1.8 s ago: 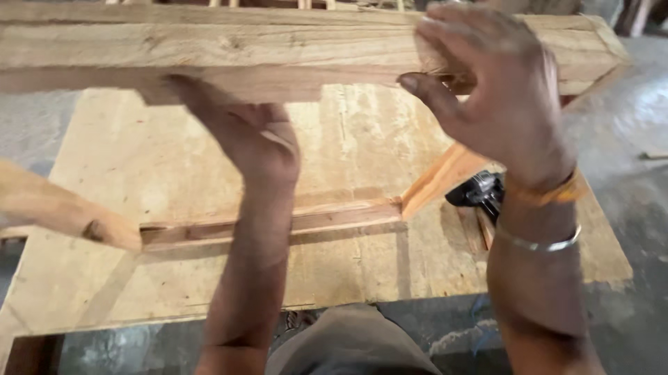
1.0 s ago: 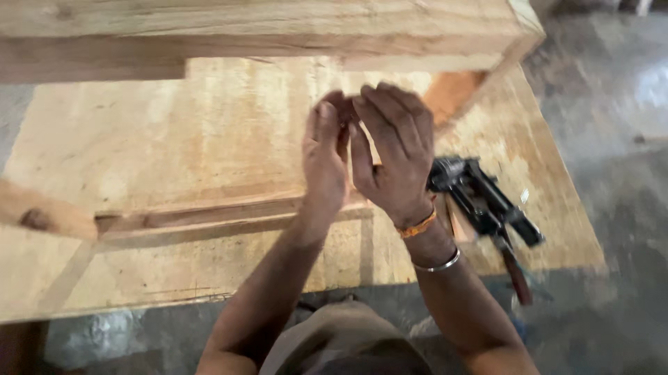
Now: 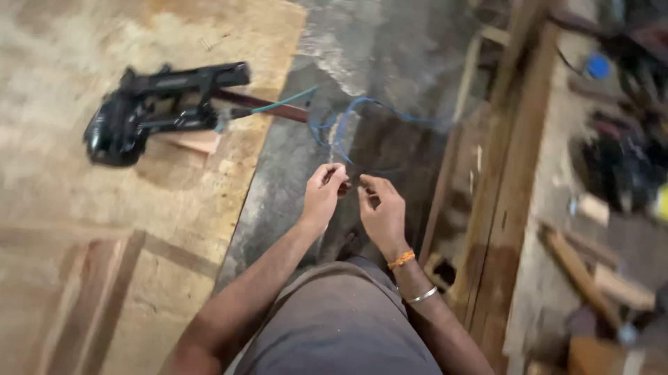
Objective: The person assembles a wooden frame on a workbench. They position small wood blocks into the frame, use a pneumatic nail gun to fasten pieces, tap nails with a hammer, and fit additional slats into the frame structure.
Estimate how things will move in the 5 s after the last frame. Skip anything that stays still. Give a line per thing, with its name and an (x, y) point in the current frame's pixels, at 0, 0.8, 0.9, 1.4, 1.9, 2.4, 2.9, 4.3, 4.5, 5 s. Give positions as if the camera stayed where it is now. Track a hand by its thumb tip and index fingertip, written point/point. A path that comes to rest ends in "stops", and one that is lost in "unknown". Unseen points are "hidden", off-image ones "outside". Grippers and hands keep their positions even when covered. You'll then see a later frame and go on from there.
hammer with dark red wooden handle: (228, 97) (221, 99) (228, 91) (209, 2) (27, 50) outside outside outside outside outside
left hand: (341, 170)/(345, 169) (263, 99)/(266, 100) (263, 92)/(268, 93) (245, 64)/(247, 64) (33, 173)/(34, 168) outside outside outside unknown
right hand: (362, 190)/(364, 177) (262, 114)/(266, 106) (268, 106)/(273, 99) (271, 40)/(278, 33) (110, 79)/(96, 85) outside outside outside outside outside

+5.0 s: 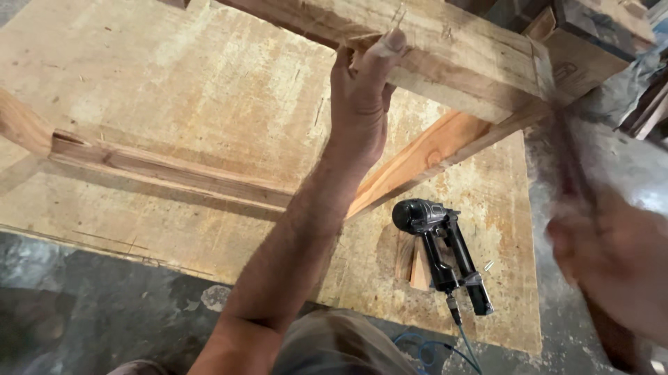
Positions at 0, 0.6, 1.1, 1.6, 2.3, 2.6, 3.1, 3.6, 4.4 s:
hammer with dark red wooden handle: (574, 177) (649, 298) (559, 131) (510, 127) (622, 290) (622, 291) (624, 292) (625, 294) hidden
left hand: (392, 47)/(384, 32) (400, 46)/(396, 34) (398, 52)/(390, 43) (347, 25)/(354, 23) (353, 38)/(364, 26) (355, 37)/(366, 21) (364, 37)/(368, 33) (359, 40)/(362, 26) (364, 52)/(365, 38)
right hand: (590, 195)/(577, 213) (626, 168)/(621, 179) (576, 207)/(575, 207) (513, 199)/(517, 211) (618, 181)/(601, 192) (591, 201)/(582, 212) (591, 206)/(582, 215) (580, 199)/(575, 207) (582, 227)/(581, 233)

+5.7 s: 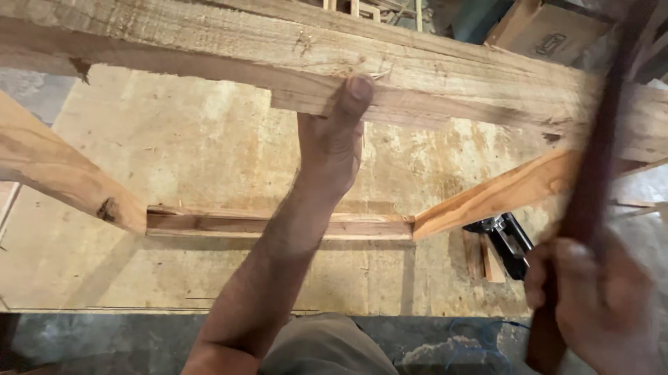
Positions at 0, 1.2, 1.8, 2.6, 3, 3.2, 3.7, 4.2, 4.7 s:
hammer with dark red wooden handle: (595, 167) (626, 319) (560, 141) (499, 143) (508, 135) (585, 295) (507, 125) (488, 125) (504, 132)
left hand: (363, 83)/(357, 97) (368, 87)/(365, 89) (366, 87)/(352, 107) (347, 105)/(346, 82) (353, 103)/(359, 82) (354, 104)/(356, 80) (350, 105)/(353, 83) (349, 104)/(354, 73) (342, 104)/(342, 70)
right hand: (568, 248)/(550, 249) (618, 232)/(599, 233) (574, 227)/(586, 231) (531, 229)/(527, 239) (529, 221)/(527, 226) (563, 205)/(549, 206) (530, 204)/(527, 200) (521, 216)/(526, 200) (531, 204)/(531, 221)

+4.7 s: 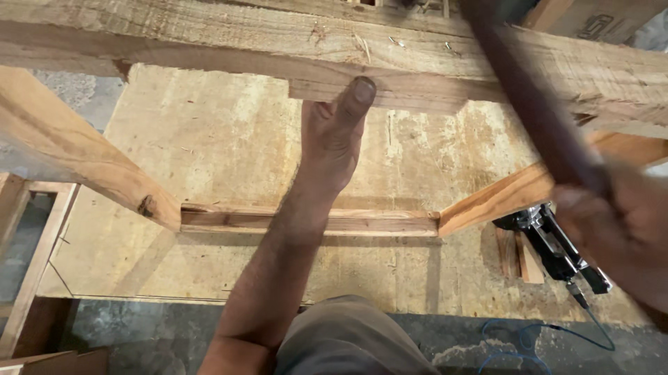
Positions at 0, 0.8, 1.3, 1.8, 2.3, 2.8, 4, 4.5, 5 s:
hammer with dark red wooden handle: (538, 115) (523, 104) (507, 113) (498, 123) (497, 107) (515, 72) (474, 107) (495, 79) (496, 83)
left hand: (362, 91)/(363, 58) (362, 89)/(359, 48) (355, 89)/(352, 50) (354, 87)/(346, 40) (345, 72)/(355, 49) (327, 72)/(326, 37) (347, 89)/(339, 46) (353, 93)/(347, 46) (362, 92)/(359, 53)
right hand: (569, 190)/(570, 209) (568, 188)/(574, 196) (547, 195)/(558, 201) (527, 195)/(534, 203) (530, 164)/(541, 178) (506, 166)/(507, 172) (540, 154)/(552, 165) (549, 142)/(564, 155) (550, 155)/(571, 166)

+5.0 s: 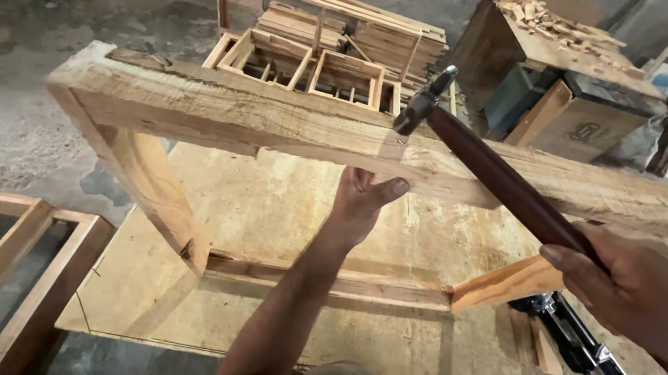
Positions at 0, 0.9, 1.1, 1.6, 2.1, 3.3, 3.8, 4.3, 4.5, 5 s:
hammer with dark red wooden handle: (511, 187) (401, 151) (423, 162) (410, 159) (481, 140) (439, 82) (369, 150) (383, 131) (481, 230) (468, 74)
left hand: (401, 186)/(400, 154) (246, 128)/(254, 113) (249, 133)/(257, 113) (277, 140)/(280, 129) (256, 135)/(252, 99) (223, 126)/(230, 101) (219, 127)/(226, 92) (223, 126)/(230, 92) (225, 132)/(227, 98) (222, 133)/(226, 97)
right hand: (563, 257)/(583, 269) (417, 212)/(427, 227) (430, 205)/(434, 219) (435, 223)/(450, 227) (463, 191)/(468, 200) (395, 169)/(406, 197) (409, 202)/(420, 200) (413, 201)/(428, 202) (423, 150)/(431, 158) (412, 187)/(429, 176)

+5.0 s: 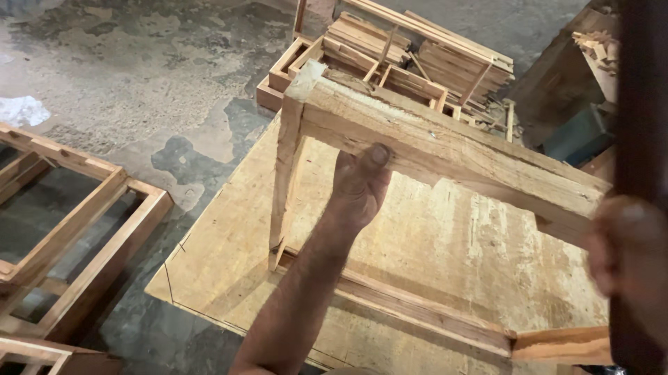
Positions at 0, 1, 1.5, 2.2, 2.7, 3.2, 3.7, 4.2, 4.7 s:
hammer with dark red wooden handle: (643, 135) (458, 159) (484, 127) (610, 270) (491, 185) (559, 337) outside outside outside
left hand: (379, 155)/(378, 119) (371, 145)/(361, 158) (373, 153)/(370, 120) (369, 149)/(369, 112) (355, 152)/(355, 136) (557, 307)/(560, 275) outside outside outside
right hand: (550, 236)/(563, 226) (506, 230)/(522, 240) (531, 202)/(531, 197) (536, 174)/(535, 178) (528, 254)/(547, 269) outside outside outside outside

